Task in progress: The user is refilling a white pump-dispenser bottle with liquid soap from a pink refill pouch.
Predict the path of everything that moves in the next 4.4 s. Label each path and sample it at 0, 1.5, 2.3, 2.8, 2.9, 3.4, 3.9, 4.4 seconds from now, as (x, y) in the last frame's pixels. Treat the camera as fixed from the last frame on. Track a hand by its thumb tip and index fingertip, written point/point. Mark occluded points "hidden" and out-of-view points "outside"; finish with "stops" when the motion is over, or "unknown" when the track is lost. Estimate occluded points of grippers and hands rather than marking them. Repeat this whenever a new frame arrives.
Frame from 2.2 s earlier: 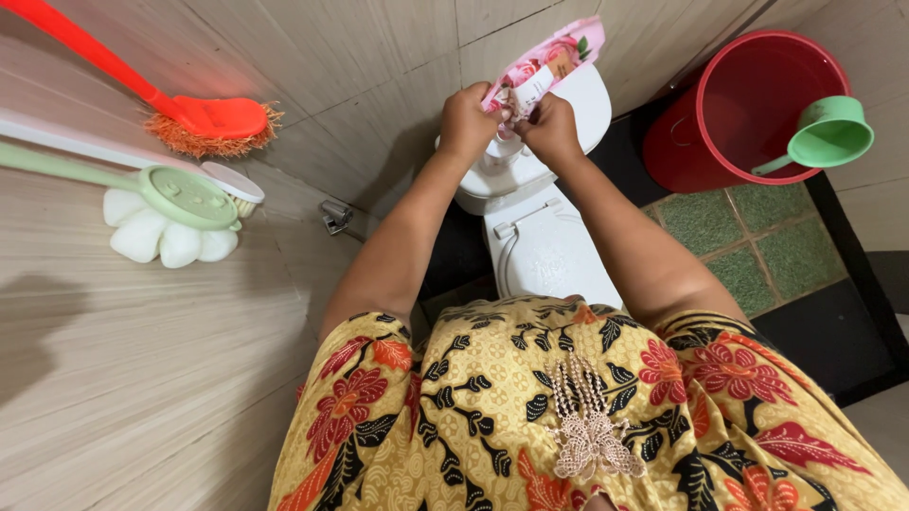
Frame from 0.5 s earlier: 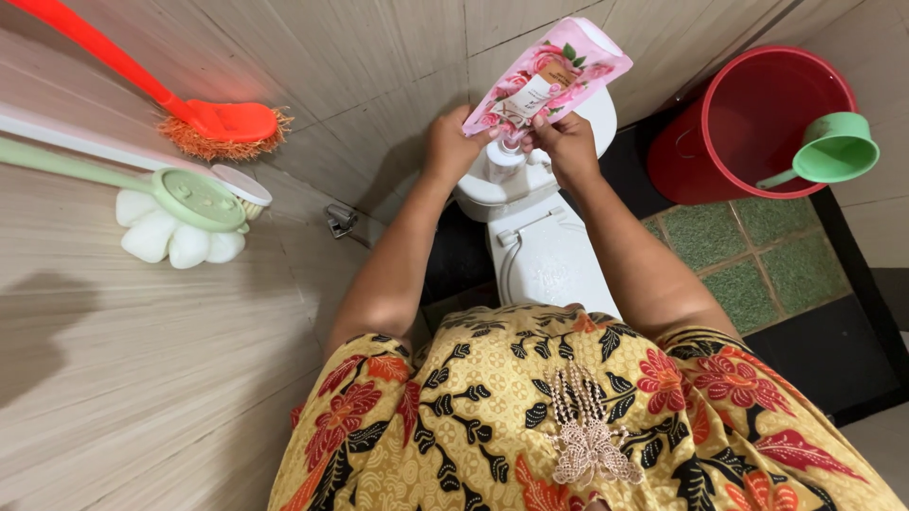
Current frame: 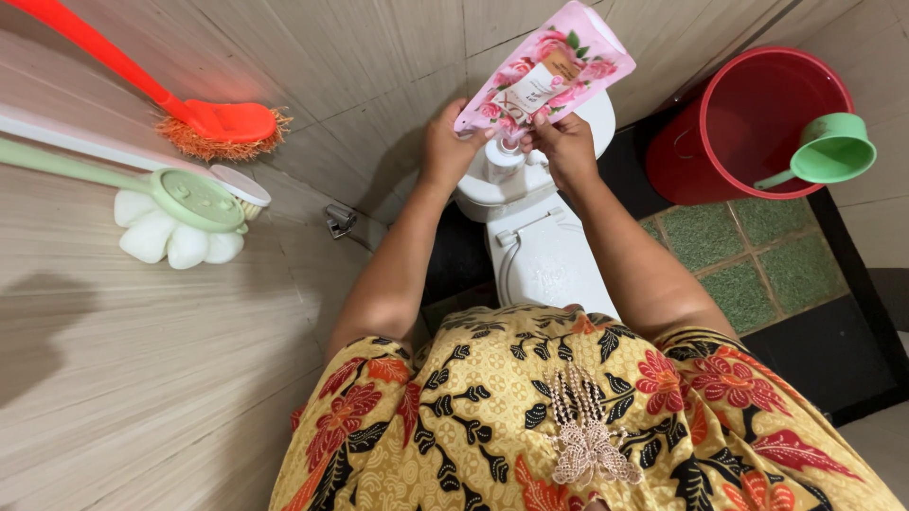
pink floral soap refill pouch: (547, 72) (544, 73) (557, 88) (522, 117) (529, 109) (571, 67) (578, 52) (573, 61)
small white pouch cap: hidden hidden hidden hidden hidden hidden (568, 106) (658, 42)
left hand: (495, 130)/(477, 104) (486, 130)/(459, 90) (490, 149)/(454, 101) (505, 131)/(509, 87) (511, 120)/(522, 80) (528, 72)/(537, 57) (535, 58)/(536, 35) (544, 61)/(548, 40)
right hand: (538, 114)/(529, 115) (536, 113)/(529, 114) (549, 110)/(541, 117) (556, 102)/(541, 120) (559, 95)/(548, 114) (602, 101)/(593, 117) (563, 127)/(555, 115) (649, 64)/(662, 54)

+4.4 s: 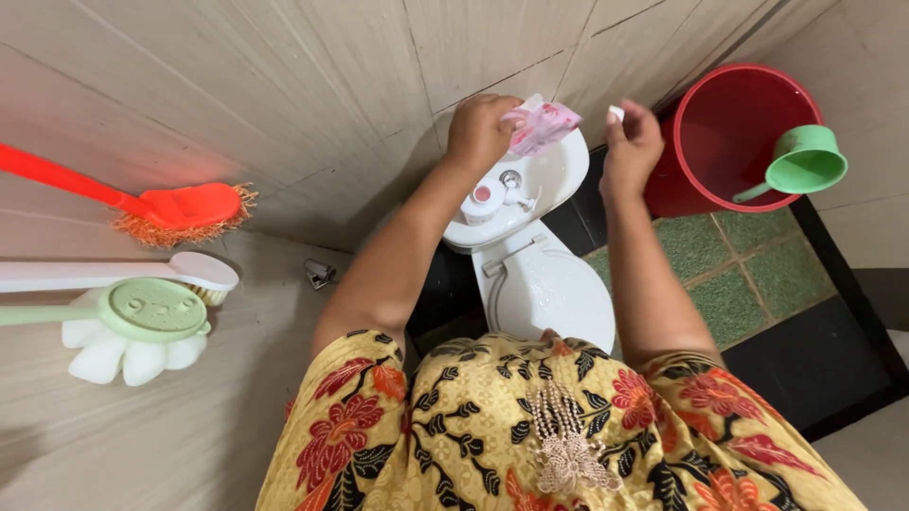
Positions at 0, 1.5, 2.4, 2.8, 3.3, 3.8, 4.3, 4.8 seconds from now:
pink floral soap refill pouch: (540, 126) (531, 181) (531, 160) (520, 147) (537, 175) stops
white dispenser bottle: (481, 202) (481, 202) (481, 202) (474, 214) (488, 214) (489, 218) (479, 223) (477, 224)
small white pouch cap: (615, 114) (563, 150) (569, 117) (570, 109) (582, 97) (582, 97) hidden hidden
left hand: (515, 120)/(517, 102) (551, 134)/(558, 134) (497, 184)/(467, 135) (491, 239)/(453, 190) (507, 235)/(481, 194) (507, 233)/(484, 199) (500, 238)/(478, 206) (497, 238)/(473, 203)
right hand: (616, 116)/(627, 107) (575, 143)/(571, 122) (587, 93)/(592, 100) (585, 86)/(583, 102) (534, 213)/(537, 185) (523, 223)/(523, 200) (531, 222)/(534, 198) (531, 214)/(536, 187)

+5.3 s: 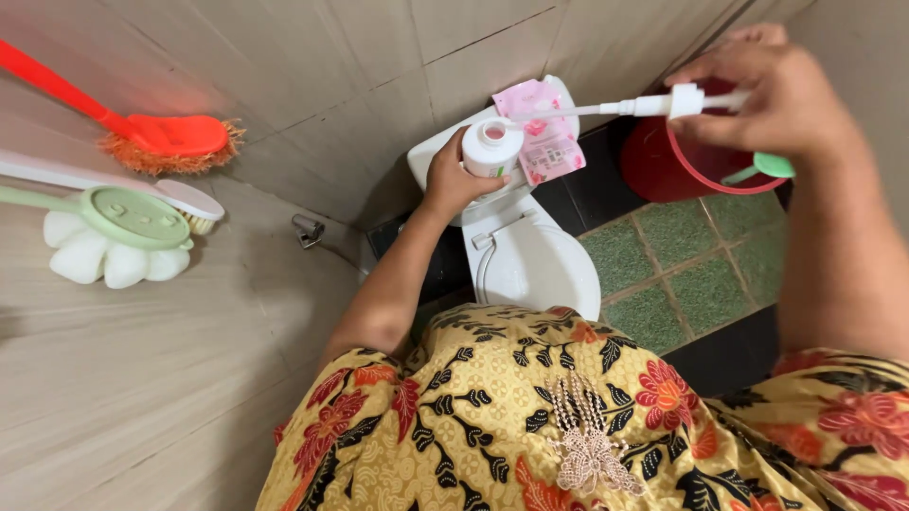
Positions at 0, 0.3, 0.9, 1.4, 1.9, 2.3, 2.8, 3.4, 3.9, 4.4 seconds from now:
white dispenser bottle: (491, 149) (542, 150) (612, 157) (632, 147) (638, 144) (641, 135) (623, 134) (591, 125) (548, 138) (512, 144)
white pump head with tube: (683, 101) (751, 88) (703, 77) (709, 71) (704, 64) (711, 48) (694, 45) (639, 51) (574, 66) (527, 91)
left hand: (507, 179)/(485, 130) (542, 179)/(530, 120) (596, 188)/(593, 119) (608, 180)/(609, 105) (618, 177)/(618, 98) (632, 165)/(627, 92) (620, 164)/(616, 88) (606, 156)/(593, 84) (570, 164)/(550, 100) (540, 170)/(517, 111)
right hand: (692, 126)/(687, 89) (725, 110)/(716, 52) (635, 141)/(603, 145) (627, 112)/(707, 18) (641, 114)/outside (637, 95)/outside (643, 105)/outside (596, 104)/(595, 66) (545, 111)/(539, 82) (513, 130)/(510, 95)

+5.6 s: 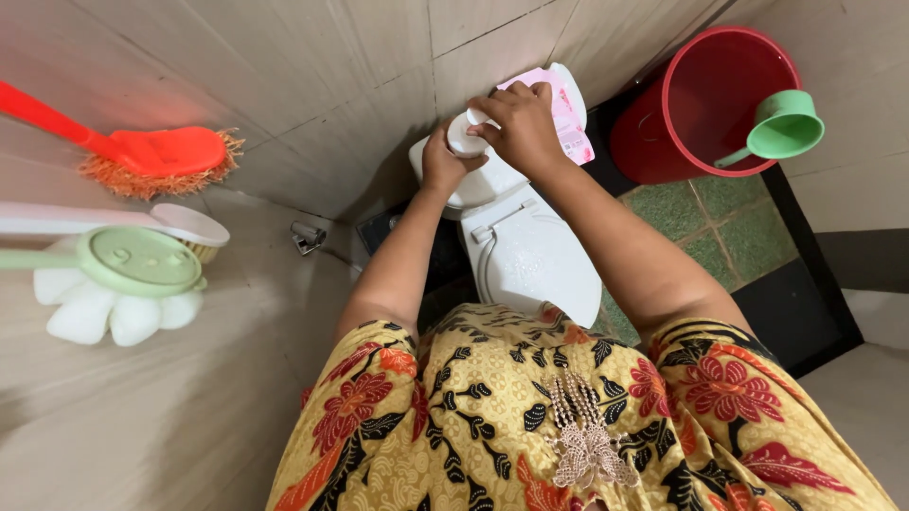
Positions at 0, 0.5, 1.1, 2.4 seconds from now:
pink floral soap refill pouch: (561, 114) (561, 114) (561, 114) (610, 231)
left hand: (488, 158)/(463, 119) (489, 159)/(470, 109) (505, 156)/(472, 120) (553, 252)/(545, 214)
right hand: (471, 132)/(473, 108) (483, 132)/(482, 96) (495, 155)/(495, 111) (602, 251)/(612, 244)

